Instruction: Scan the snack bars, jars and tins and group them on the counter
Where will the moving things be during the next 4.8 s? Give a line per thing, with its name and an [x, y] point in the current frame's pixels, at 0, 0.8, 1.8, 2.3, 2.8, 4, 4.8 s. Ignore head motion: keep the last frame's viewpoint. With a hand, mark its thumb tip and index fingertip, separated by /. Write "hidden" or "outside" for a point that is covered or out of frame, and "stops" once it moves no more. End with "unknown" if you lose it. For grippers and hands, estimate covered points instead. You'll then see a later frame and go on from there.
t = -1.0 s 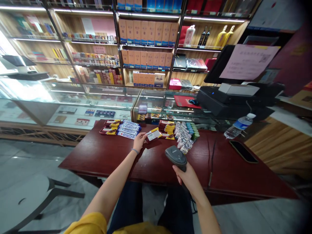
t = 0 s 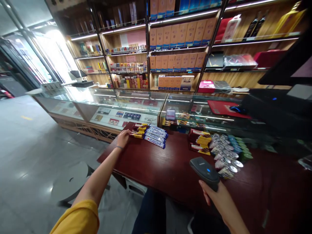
gray handheld barcode scanner: [205, 172] [204, 171] [236, 183] [252, 190] [249, 190] [221, 187] [220, 181]
maroon and yellow snack bar: [200, 150] [200, 150] [200, 150] [200, 150] [201, 150] [190, 150] [149, 138]
left hand: [129, 134]/[131, 133] [133, 136]/[135, 133] [180, 144]/[182, 139] [193, 150]/[194, 143] [193, 151]/[193, 146] [180, 145]/[181, 147] [144, 140]/[143, 138]
right hand: [198, 179]/[203, 182] [197, 177]/[202, 182] [228, 189]/[231, 192] [244, 196]/[248, 201] [241, 197]/[244, 201] [216, 196]/[218, 195] [212, 187]/[217, 196]

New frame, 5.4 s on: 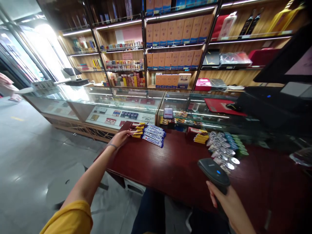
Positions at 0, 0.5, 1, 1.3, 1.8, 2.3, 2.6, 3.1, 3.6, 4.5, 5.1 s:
gray handheld barcode scanner: [214, 174] [212, 172] [222, 174] [236, 176] [243, 179] [243, 180] [243, 181] [227, 181] [207, 181] [209, 179] [211, 176]
maroon and yellow snack bar: hidden hidden [198, 139] [198, 139] [198, 139] [200, 135] [199, 133] [180, 146] [178, 145] [141, 134] [135, 132]
left hand: [130, 135]/[131, 133] [128, 135]/[132, 133] [143, 129]/[143, 126] [169, 133]/[169, 129] [188, 136]/[192, 129] [191, 135]/[194, 134] [189, 130]/[190, 129] [173, 143]/[172, 142] [171, 143]/[171, 142] [137, 136]/[137, 135] [128, 134]/[131, 133]
right hand: [206, 180]/[211, 189] [204, 179]/[209, 187] [213, 179]/[218, 186] [226, 182]/[230, 187] [235, 184]/[237, 186] [236, 186]/[237, 188] [235, 187]/[238, 189] [222, 188]/[223, 185] [204, 193]/[206, 191] [203, 187]/[207, 190] [203, 184]/[208, 190]

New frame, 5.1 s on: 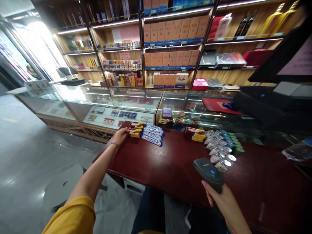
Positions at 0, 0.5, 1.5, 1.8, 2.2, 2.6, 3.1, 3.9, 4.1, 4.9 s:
gray handheld barcode scanner: [209, 173] [209, 173] [238, 178] [238, 177] [238, 174] [233, 171] [205, 159] [195, 157] [196, 163] [194, 168]
maroon and yellow snack bar: hidden hidden [196, 136] [196, 136] [197, 134] [195, 135] [173, 144] [173, 145] [173, 148] [172, 148]
left hand: [127, 133]/[130, 132] [131, 134]/[133, 132] [178, 135]/[180, 132] [185, 137]/[189, 130] [188, 135]/[193, 133] [186, 135]/[187, 131] [166, 141]/[165, 139] [165, 142]/[165, 139] [165, 145]/[164, 141] [164, 145]/[164, 141]
right hand: [201, 180]/[206, 186] [202, 180]/[207, 189] [230, 184]/[233, 190] [232, 183]/[235, 188] [231, 181]/[234, 184] [226, 178]/[229, 181] [200, 165]/[203, 166] [192, 165]/[193, 160] [192, 171]/[194, 169] [191, 179]/[193, 175]

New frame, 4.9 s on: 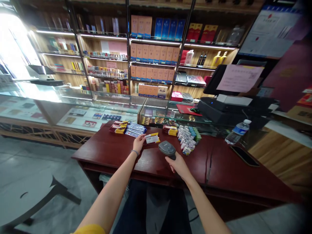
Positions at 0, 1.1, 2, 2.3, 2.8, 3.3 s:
gray handheld barcode scanner: [168, 150] [169, 137] [161, 132] [168, 133] [188, 140] [193, 144]
maroon and yellow snack bar: [152, 138] [120, 123] [122, 123] stops
left hand: [146, 137]/[146, 135] [112, 124]/[114, 123] [118, 123]/[120, 123] [122, 122]/[124, 120] [158, 131]/[160, 127] [164, 132]/[167, 126]
right hand: [166, 157]/[167, 156] [165, 142]/[167, 144] [158, 136]/[160, 139] [165, 138]/[167, 139] [184, 146]/[187, 147] [189, 149]/[190, 150]

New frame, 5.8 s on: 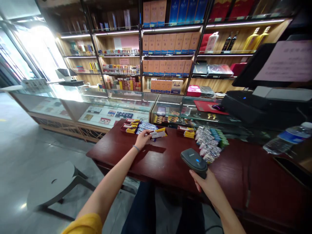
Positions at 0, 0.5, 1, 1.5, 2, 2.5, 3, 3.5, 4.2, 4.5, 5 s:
gray handheld barcode scanner: [195, 161] [195, 161] [195, 160] [197, 159] [208, 161] [221, 164] [222, 164] [220, 166] [200, 171] [198, 170] [202, 169]
maroon and yellow snack bar: [158, 133] [129, 126] [130, 126] [130, 126] [127, 127] [127, 127] [127, 127] [127, 127] hidden hidden hidden
maroon and yellow snack bar: hidden hidden hidden hidden [186, 132] [186, 132] [188, 131] [184, 132] [171, 137] [171, 137] [161, 129]
left hand: [152, 135]/[152, 132] [123, 124]/[123, 124] [122, 128]/[125, 126] [123, 126]/[125, 124] [144, 122]/[145, 121] [174, 129]/[176, 126] [179, 133]/[184, 130] [177, 131]/[178, 129] [164, 136]/[165, 134] [164, 136]/[164, 134] [156, 131]/[154, 130]
right hand: [190, 169]/[192, 169] [190, 168]/[193, 175] [189, 166]/[193, 174] [191, 166]/[195, 174] [201, 167]/[205, 172] [215, 170]/[218, 174] [215, 169]/[218, 173] [213, 172]/[215, 175] [196, 179]/[197, 175] [194, 180]/[195, 174] [196, 176]/[197, 175]

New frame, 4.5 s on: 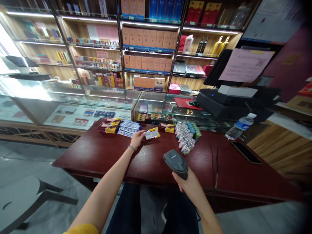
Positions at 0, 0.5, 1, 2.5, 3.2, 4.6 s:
gray handheld barcode scanner: [176, 162] [179, 160] [172, 153] [178, 152] [194, 157] [175, 153]
maroon and yellow snack bar: [152, 134] [142, 126] [110, 119] hidden hidden hidden
maroon and yellow snack bar: hidden hidden hidden [167, 128] [167, 128] [154, 135]
left hand: [146, 133]/[146, 132] [137, 129]/[135, 128] [106, 119]/[105, 119] [121, 117]/[121, 116] [159, 130]/[163, 124] [147, 133]/[148, 136]
right hand: [172, 172]/[173, 167] [174, 168]/[175, 166] [166, 160]/[168, 159] [172, 159]/[175, 158] [189, 162]/[190, 163] [172, 161]/[174, 155]

